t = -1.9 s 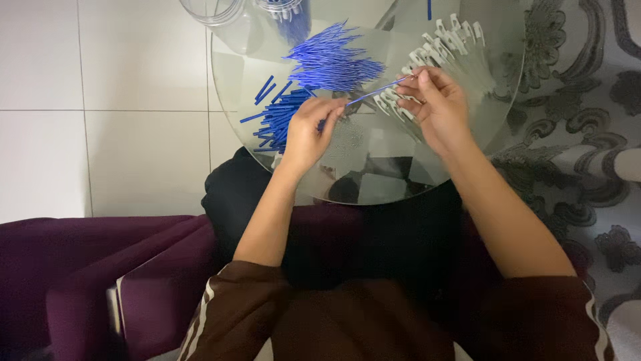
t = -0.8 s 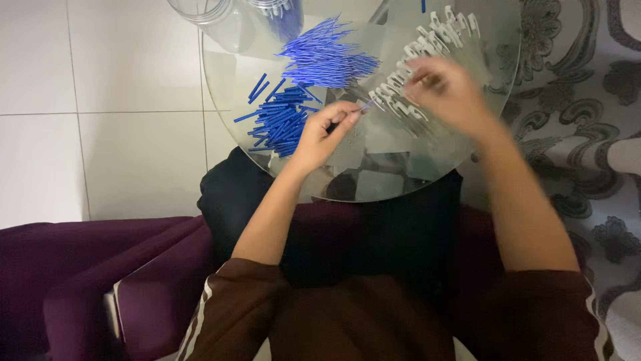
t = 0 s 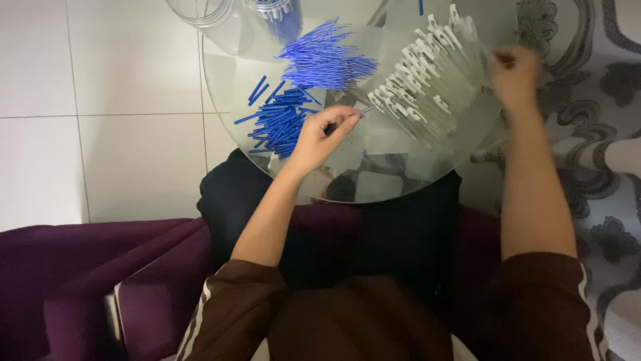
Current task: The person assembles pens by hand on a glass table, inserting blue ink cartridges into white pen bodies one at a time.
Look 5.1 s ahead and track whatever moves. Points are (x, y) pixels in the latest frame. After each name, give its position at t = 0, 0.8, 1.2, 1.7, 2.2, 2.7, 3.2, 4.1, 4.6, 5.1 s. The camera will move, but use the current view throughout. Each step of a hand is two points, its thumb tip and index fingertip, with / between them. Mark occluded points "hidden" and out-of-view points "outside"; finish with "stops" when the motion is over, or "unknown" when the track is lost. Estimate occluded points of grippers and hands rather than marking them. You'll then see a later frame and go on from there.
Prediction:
thin blue ink cartridge: (365, 111) (361, 107) (361, 108) (362, 110) (362, 112) (362, 114) (362, 116) (347, 118) (348, 118) (354, 105)
short dark blue pen tube: (330, 128) (325, 125) (325, 124) (327, 125) (329, 128) (331, 131) (349, 122) (331, 110) (332, 110) (334, 99)
clear pen body with white clip: (482, 48) (407, 92) (408, 92) (403, 95) (374, 124) (364, 99) (391, 112) (396, 118) stops
left hand: (355, 120)/(362, 118) (352, 116)/(357, 110) (352, 116)/(356, 111) (355, 118)/(358, 112) (347, 120)/(355, 113) (336, 111)/(343, 84) (359, 126)/(340, 67) (324, 93)/(321, 75) stops
right hand: (489, 54)/(487, 51) (440, 73)/(428, 75) (440, 72)/(429, 75) (435, 79)/(425, 85) (368, 132)/(361, 114) (384, 118)/(369, 117) (409, 109)/(378, 111) (382, 113)/(355, 117) (381, 115)/(355, 118) (388, 112)/(367, 109)

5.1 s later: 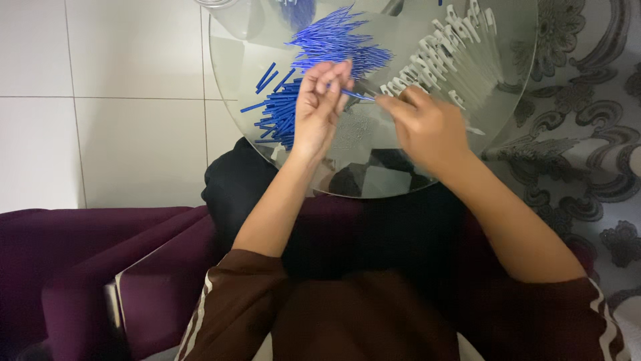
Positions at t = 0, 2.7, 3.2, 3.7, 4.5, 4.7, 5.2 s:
thin blue ink cartridge: hidden hidden hidden (380, 111) (430, 77) (428, 80) (418, 85)
short dark blue pen tube: (267, 81) (267, 81) (267, 81) (267, 81) (291, 54) (357, 89) (368, 98)
left hand: (337, 87)/(333, 68) outside (289, 55)/(285, 55) (356, 131)/(355, 125) (296, 57)/(291, 53) (362, 93)/(362, 84) (368, 101)/(376, 91)
right hand: (401, 106)/(379, 103) (473, 54)/(468, 34) (443, 78)/(438, 65) (377, 124)/(376, 90) (425, 74)/(408, 77) (426, 75)/(409, 80) (412, 81)/(399, 86)

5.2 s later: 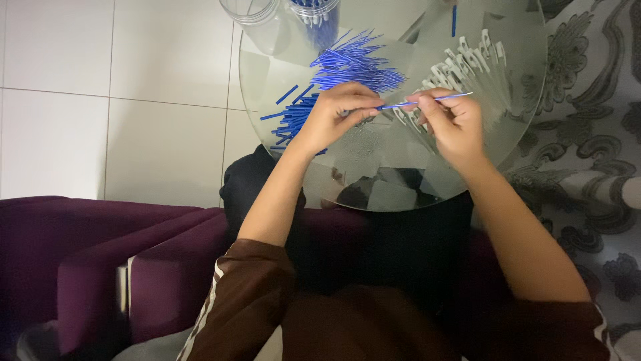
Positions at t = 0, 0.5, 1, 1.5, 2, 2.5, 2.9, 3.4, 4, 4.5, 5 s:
thin blue ink cartridge: (426, 100) (416, 100) (385, 80) (377, 125) (371, 159) (373, 128) (395, 160) (378, 136) (374, 126) (369, 122) (371, 120)
short dark blue pen tube: (379, 107) (374, 117) (350, 100) hidden hidden hidden hidden (362, 176) (361, 173) stops
left hand: (378, 111)/(386, 102) (395, 115)/(407, 111) (373, 90)/(374, 102) (364, 123)/(366, 142) (358, 165)/(361, 175) (362, 135)/(360, 153) (390, 161)/(388, 178) (374, 143)/(374, 164) (372, 139)/(381, 152) (365, 135)/(377, 146) (366, 135)/(377, 145)
right hand: (420, 96)/(408, 100) (402, 110)/(408, 99) (377, 155)/(377, 144) (397, 135)/(399, 135) (398, 151)/(399, 150) (402, 142)/(392, 136) (398, 145)/(393, 131) (391, 143)/(384, 122) (379, 149)/(376, 118) (385, 146)/(377, 119) (385, 139)/(380, 116)

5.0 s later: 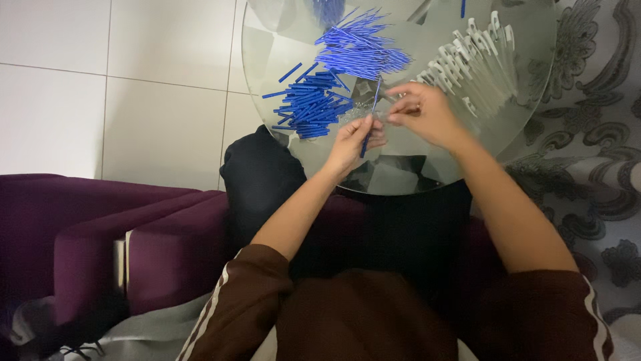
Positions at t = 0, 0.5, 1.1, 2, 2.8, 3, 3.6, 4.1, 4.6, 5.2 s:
thin blue ink cartridge: (376, 99) (395, 111) (391, 112) (391, 115) (391, 123) (405, 117) (402, 118) (417, 114) (413, 121) (412, 114)
short dark blue pen tube: (365, 146) (363, 139) (362, 137) (363, 137) (364, 139) (364, 138) (370, 138) (375, 137) (368, 131) (367, 120)
clear pen body with white clip: hidden hidden hidden (550, 47) (486, 71) (465, 95) (457, 100) (429, 110) (412, 121) (408, 115)
left hand: (370, 114)/(381, 125) (382, 128)/(389, 134) (381, 124)/(387, 130) (384, 126)/(384, 144) (386, 130)/(390, 137) (389, 131)/(398, 118) (386, 129)/(395, 115) (378, 138)/(399, 112) (381, 134)/(382, 113) (371, 128)/(364, 133)
right hand: (389, 117)/(385, 94) (410, 83)/(407, 84) (396, 93)/(396, 92) (554, 64)/(561, 60) (532, 71)/(516, 72) (505, 91)/(495, 86) (496, 93)/(485, 87) (466, 100)/(454, 97) (442, 115)/(435, 113) (444, 112)/(432, 107)

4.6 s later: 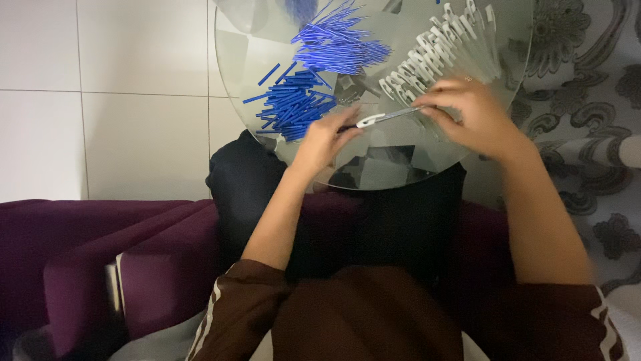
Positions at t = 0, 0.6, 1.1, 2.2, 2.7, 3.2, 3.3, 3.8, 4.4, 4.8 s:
short dark blue pen tube: (268, 74) (268, 74) (268, 74) (268, 74) (268, 74) (268, 74) (269, 73) (270, 68) (270, 53) (273, 50)
left hand: (362, 130)/(360, 108) (351, 125)/(344, 130) (351, 127)/(346, 127) unknown
right hand: (421, 106)/(413, 104) (422, 102)/(410, 99) (416, 102)/(409, 102) (508, 47)/(506, 41) (505, 51)/(502, 44) (500, 56)/(496, 45) (496, 56)/(493, 47) (412, 73)/(412, 68) (321, 36)/(326, 32) (319, 47)/(320, 37)

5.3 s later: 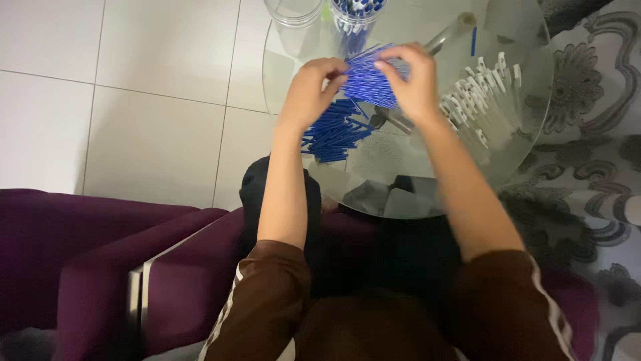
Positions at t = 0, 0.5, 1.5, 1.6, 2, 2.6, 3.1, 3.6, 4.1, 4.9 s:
short dark blue pen tube: (339, 70) (412, 106) (382, 89) (382, 86) (387, 93) (387, 94) (398, 101) stops
thin blue ink cartridge: (373, 56) (430, 111) (418, 67) (417, 67) (425, 78) (425, 82) (440, 97) (439, 99) (440, 99) (443, 95)
left hand: (347, 76)/(352, 69) (413, 108)/(425, 105) (397, 83)/(393, 92) (399, 79)/(388, 92) (405, 88)/(394, 99) (406, 90)/(394, 103) (422, 100)/(414, 108) stops
right hand: (375, 63)/(379, 57) (443, 114)/(425, 106) (411, 154)/(415, 143) (402, 165)/(407, 152) (398, 159)/(403, 145) (403, 154)/(409, 151) (487, 84)/(482, 83) (483, 89)/(480, 92) (483, 89)/(483, 95) (470, 92)/(465, 91)

